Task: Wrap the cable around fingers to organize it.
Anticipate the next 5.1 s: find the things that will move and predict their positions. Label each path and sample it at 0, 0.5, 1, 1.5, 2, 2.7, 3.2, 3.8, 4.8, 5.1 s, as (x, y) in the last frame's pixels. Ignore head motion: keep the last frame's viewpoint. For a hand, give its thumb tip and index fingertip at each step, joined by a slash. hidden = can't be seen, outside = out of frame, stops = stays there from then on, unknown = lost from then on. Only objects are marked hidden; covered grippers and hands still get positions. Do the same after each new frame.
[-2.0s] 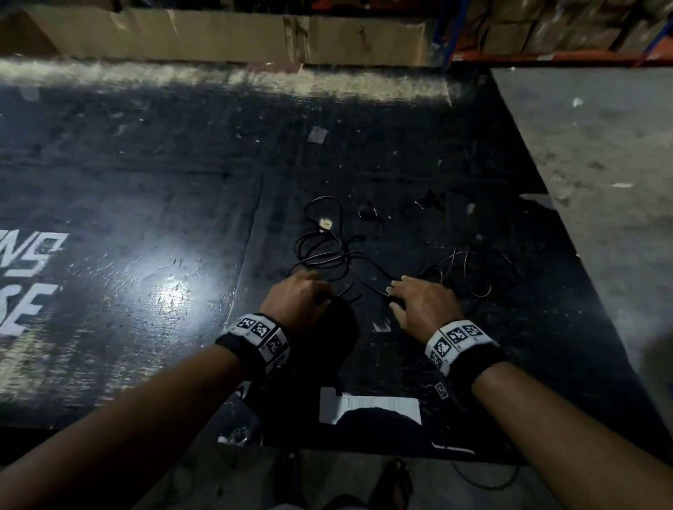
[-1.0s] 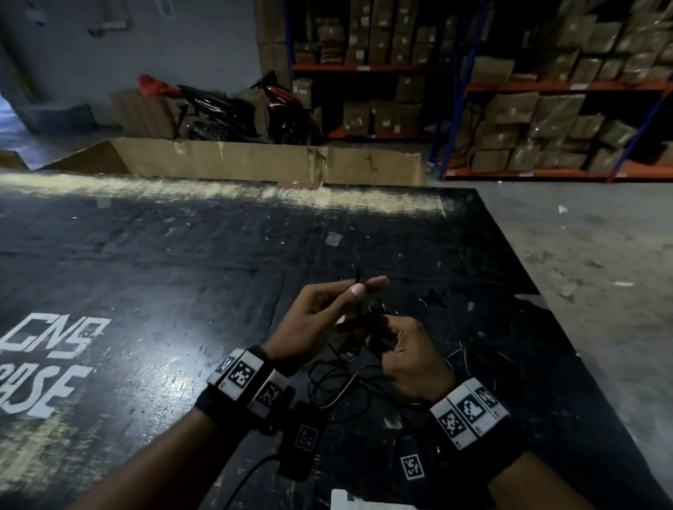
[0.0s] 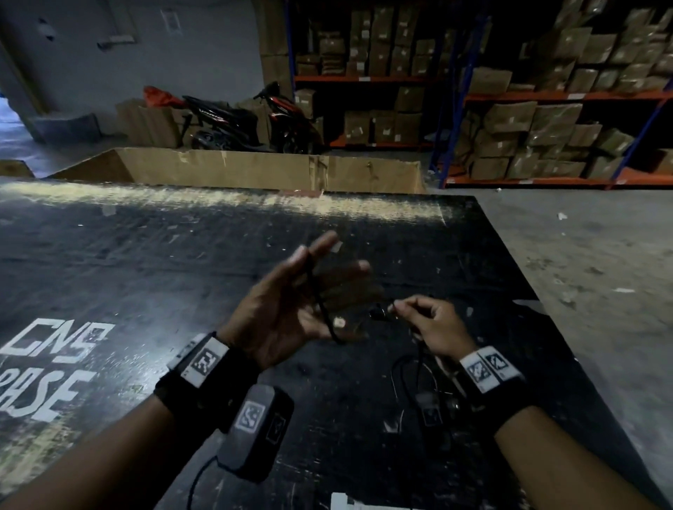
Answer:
black cable: (352, 328) (369, 342) (368, 323) (338, 302) (332, 294) (352, 330) (353, 321) (324, 259) (355, 333) (353, 322)
left hand: (307, 253)/(340, 238) (354, 296)/(376, 292) (337, 276)/(357, 273) (305, 235)/(330, 224) (309, 229)/(340, 219) (356, 307)/(379, 307) (357, 294)/(376, 297) (303, 215)/(328, 200) (366, 323)/(380, 341) (356, 305)/(379, 316)
right hand: (396, 304)/(391, 310) (362, 282)/(362, 284) (377, 301)/(363, 299) (367, 358)/(343, 365) (388, 338)/(381, 347) (376, 281)/(386, 286) (363, 289)/(359, 286) (356, 334)/(343, 358) (362, 283)/(380, 302) (371, 272)/(378, 290)

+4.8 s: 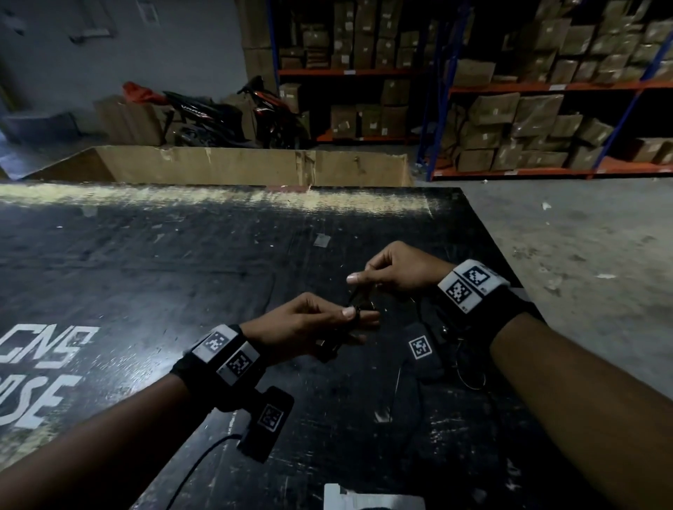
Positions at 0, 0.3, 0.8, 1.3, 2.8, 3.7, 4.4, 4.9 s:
black cable: (342, 326) (340, 315) (316, 260) (335, 285) (326, 278) (316, 264) (367, 335) (356, 301)
left hand: (352, 315)/(367, 332) (342, 298)/(365, 308) (295, 224)/(316, 212) (326, 238)/(366, 232) (312, 232)/(348, 227) (294, 232)/(320, 221) (372, 320)/(378, 351) (351, 284)/(356, 307)
right hand: (347, 276)/(367, 294) (356, 265)/(364, 282) (356, 297)/(337, 303) (371, 315)/(368, 322) (365, 321)/(366, 348) (361, 321)/(339, 321) (368, 272)/(393, 288) (373, 289)/(373, 293)

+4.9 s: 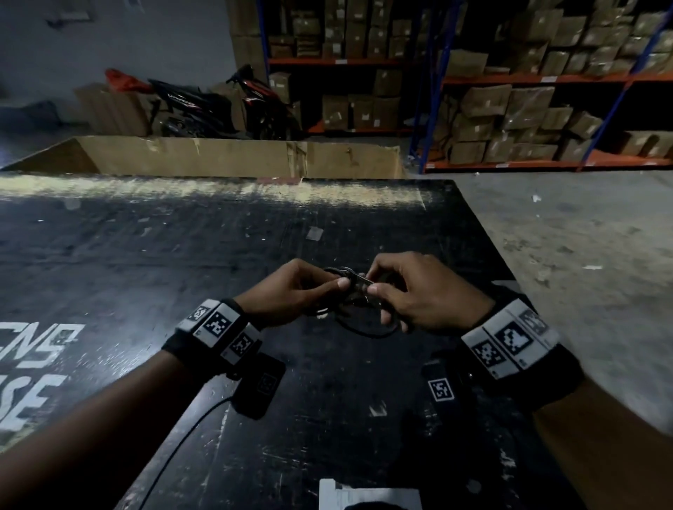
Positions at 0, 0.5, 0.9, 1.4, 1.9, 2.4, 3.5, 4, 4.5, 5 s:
black cable: (350, 297) (315, 254) (286, 212) (248, 176) (272, 188) (260, 201) (318, 286) (291, 229) (332, 306) (319, 296)
left hand: (346, 279)/(351, 302) (302, 227)/(321, 220) (265, 185)/(286, 173) (219, 147)/(240, 132) (248, 159)/(271, 147) (233, 170)/(258, 158) (327, 260)/(335, 288) (269, 198)/(294, 185) (331, 275)/(359, 282) (313, 271)/(341, 279)
right hand: (368, 284)/(368, 289) (345, 302)/(340, 330) (342, 324)/(333, 324) (379, 343)/(372, 358) (360, 281)/(357, 268) (336, 275)/(320, 277) (335, 249)/(329, 249) (335, 319)/(321, 316) (353, 261)/(358, 269) (343, 265)/(337, 273)

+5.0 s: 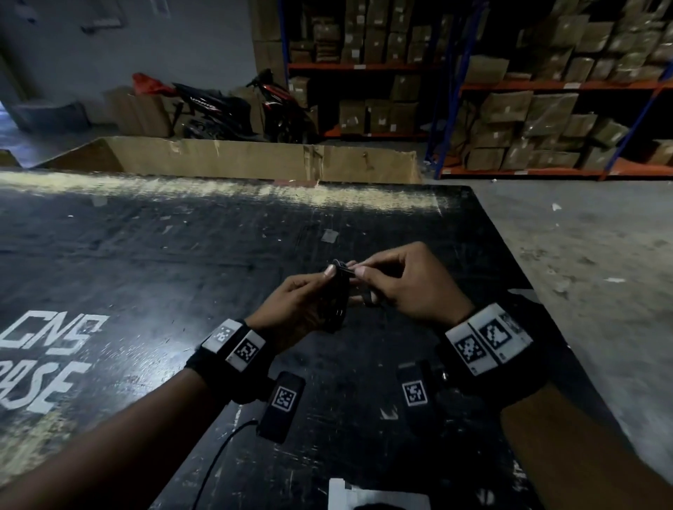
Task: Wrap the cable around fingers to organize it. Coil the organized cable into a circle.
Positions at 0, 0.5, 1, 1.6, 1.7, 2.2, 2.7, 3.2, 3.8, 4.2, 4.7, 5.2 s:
black cable: (336, 297) (310, 255) (354, 350) (330, 295) (328, 286) (339, 309) (338, 323) (351, 317) (368, 354) (376, 358) (367, 349) (329, 329)
left hand: (331, 272)/(358, 281) (289, 223)/(324, 214) (354, 325)/(373, 339) (314, 267)/(335, 262) (310, 259)/(333, 252) (327, 272)/(358, 269) (329, 291)/(356, 293) (325, 293)/(347, 322) (361, 321)/(369, 342) (370, 331)/(378, 353) (364, 323)/(373, 324) (322, 312)/(327, 303)
right hand: (361, 267)/(355, 275) (365, 333)/(361, 341) (371, 308)/(374, 308) (363, 310)/(350, 302) (361, 326)/(350, 323) (371, 329)/(368, 334) (373, 321)/(354, 317) (375, 315)/(372, 299) (382, 337)/(377, 322) (386, 342)/(386, 337) (380, 330)/(380, 327) (370, 300)/(376, 303)

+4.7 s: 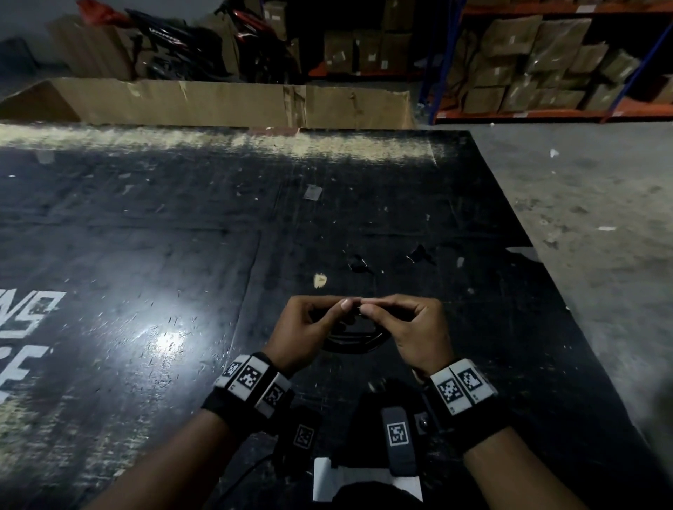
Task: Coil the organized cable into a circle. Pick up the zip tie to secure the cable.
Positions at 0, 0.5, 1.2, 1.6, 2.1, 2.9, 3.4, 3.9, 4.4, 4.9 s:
black cable: (352, 328) (310, 305) (296, 293) (315, 294) (326, 306) (339, 303) (346, 318) (345, 309) (339, 275) (353, 282)
black cable tie: (360, 265) (357, 263) (355, 259) (340, 314) (322, 275) (346, 266) (353, 286) (346, 278) (302, 255) (321, 298)
left hand: (348, 300)/(359, 299) (300, 286)/(306, 276) (282, 277)/(287, 272) (298, 276)/(299, 278) (315, 281)/(311, 289) (325, 280)/(335, 272) (337, 296)/(349, 291) (329, 284)/(339, 278) (310, 268)/(316, 273) (315, 290)/(326, 267)
right hand: (366, 307)/(366, 303) (357, 266)/(364, 269) (356, 260)/(359, 258) (337, 319)/(333, 313) (333, 316)/(335, 308) (360, 295)/(362, 291) (359, 295)/(363, 289) (360, 284)/(376, 252) (356, 289)/(362, 289) (374, 279)/(378, 264)

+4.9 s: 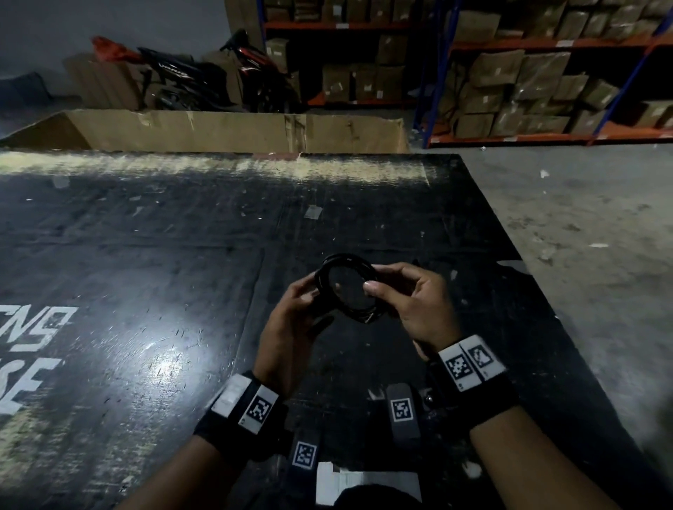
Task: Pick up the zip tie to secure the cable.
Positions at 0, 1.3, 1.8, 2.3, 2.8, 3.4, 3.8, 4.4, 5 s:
black cable: (349, 287) (348, 313) (346, 304) (364, 284) (373, 300) (369, 292) (363, 299) (365, 307) (367, 323)
black cable tie: (321, 303) (346, 336) (345, 326) hidden hidden hidden hidden hidden hidden
black cable tie: hidden (412, 263) (409, 268) (371, 298) (362, 263) (360, 264) (366, 277) (394, 285) (395, 324)
left hand: (315, 295)/(325, 275) (334, 290)/(337, 289) (329, 286)/(334, 279) (346, 270)/(352, 259) (361, 279)/(355, 263) (347, 274)/(355, 264) (353, 284)/(361, 276) (365, 296)/(359, 269) (339, 324)/(337, 318)
right hand: (368, 284)/(372, 270) (417, 273)/(412, 254) (412, 269)/(414, 263) (381, 301)/(390, 302) (373, 290)/(380, 289) (370, 295)/(371, 283) (379, 281)/(379, 277) (390, 290)/(402, 272) (396, 326)/(405, 316)

